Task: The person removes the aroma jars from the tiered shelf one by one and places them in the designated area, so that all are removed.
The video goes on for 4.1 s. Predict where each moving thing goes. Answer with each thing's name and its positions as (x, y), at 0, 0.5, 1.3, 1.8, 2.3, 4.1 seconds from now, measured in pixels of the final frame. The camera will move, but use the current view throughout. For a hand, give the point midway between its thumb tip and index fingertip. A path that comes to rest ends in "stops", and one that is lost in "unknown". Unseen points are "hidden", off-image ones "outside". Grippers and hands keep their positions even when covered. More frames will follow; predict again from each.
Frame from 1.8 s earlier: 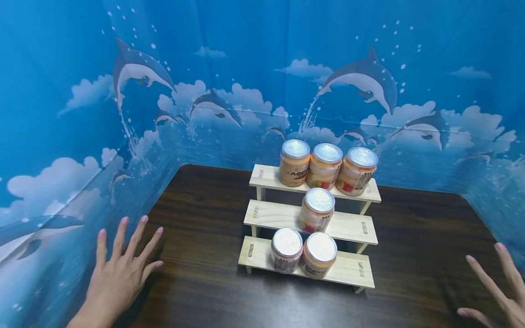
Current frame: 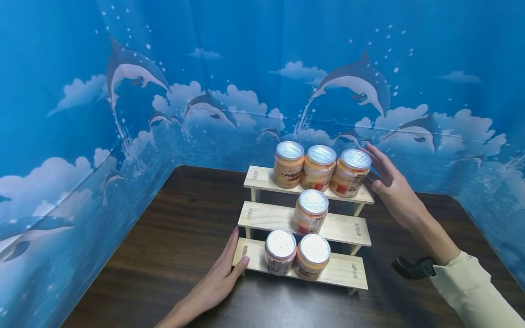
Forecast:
orange aroma jar with fruit label and silver lid: (350, 173) (350, 173) (350, 173) (355, 174) (390, 182) (427, 229)
right hand: (358, 158) (346, 157) (338, 166) (344, 165) (381, 172) (422, 221)

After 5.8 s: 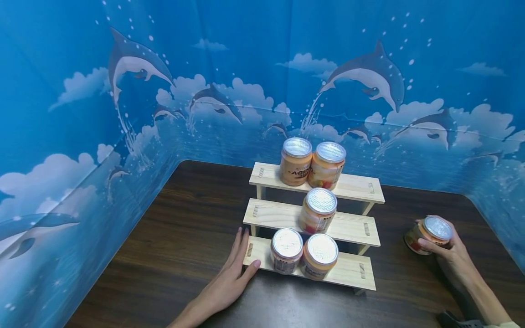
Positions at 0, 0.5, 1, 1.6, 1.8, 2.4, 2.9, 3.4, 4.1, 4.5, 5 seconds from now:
right hand: (421, 228) (426, 224) (446, 199) (403, 158) (378, 150) (342, 145) (326, 145) (317, 147) (313, 153) (314, 154) (318, 155)

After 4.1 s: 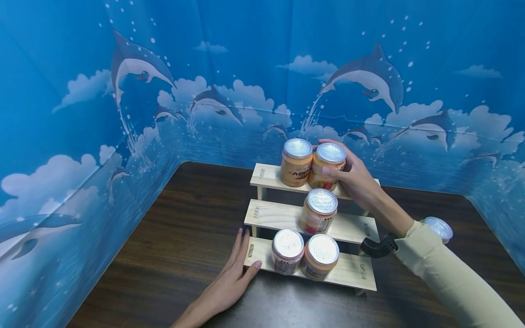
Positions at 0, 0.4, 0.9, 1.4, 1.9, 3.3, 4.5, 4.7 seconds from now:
orange aroma jar with fruit label and silver lid: (327, 167) (328, 167) (333, 169) (351, 172) (375, 174) (483, 211) (487, 237) (483, 239)
right hand: (313, 154) (314, 155) (319, 156) (336, 158) (363, 160) (472, 195) (475, 223) unknown

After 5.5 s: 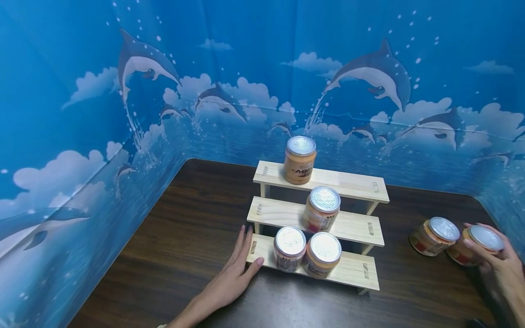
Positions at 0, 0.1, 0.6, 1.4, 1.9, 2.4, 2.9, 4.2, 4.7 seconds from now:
right hand: (466, 232) (465, 232) (463, 234) (484, 203) (435, 178) (380, 158) (335, 152) (294, 146) (288, 149)

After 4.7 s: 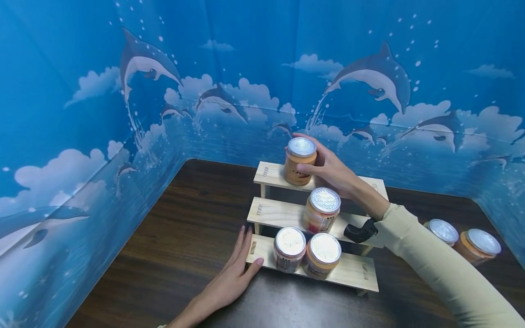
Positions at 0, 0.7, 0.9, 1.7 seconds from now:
orange aroma jar with dark lettering and silver lid: (300, 161) (310, 166) (314, 167) (364, 167)
right hand: (289, 149) (299, 157) (304, 157) (354, 157)

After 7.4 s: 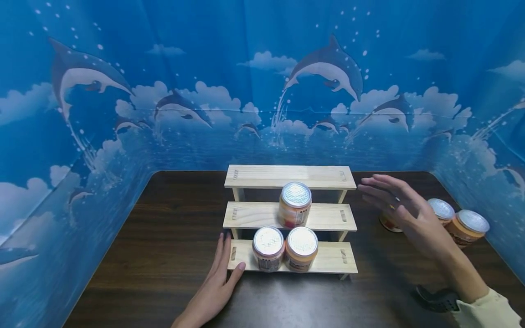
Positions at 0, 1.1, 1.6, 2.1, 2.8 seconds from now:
orange aroma jar with fruit label and silver lid: (294, 205) (294, 205) (294, 205) (295, 205) (347, 211)
right hand: (374, 187) (290, 193) (281, 195) (280, 195) (336, 201)

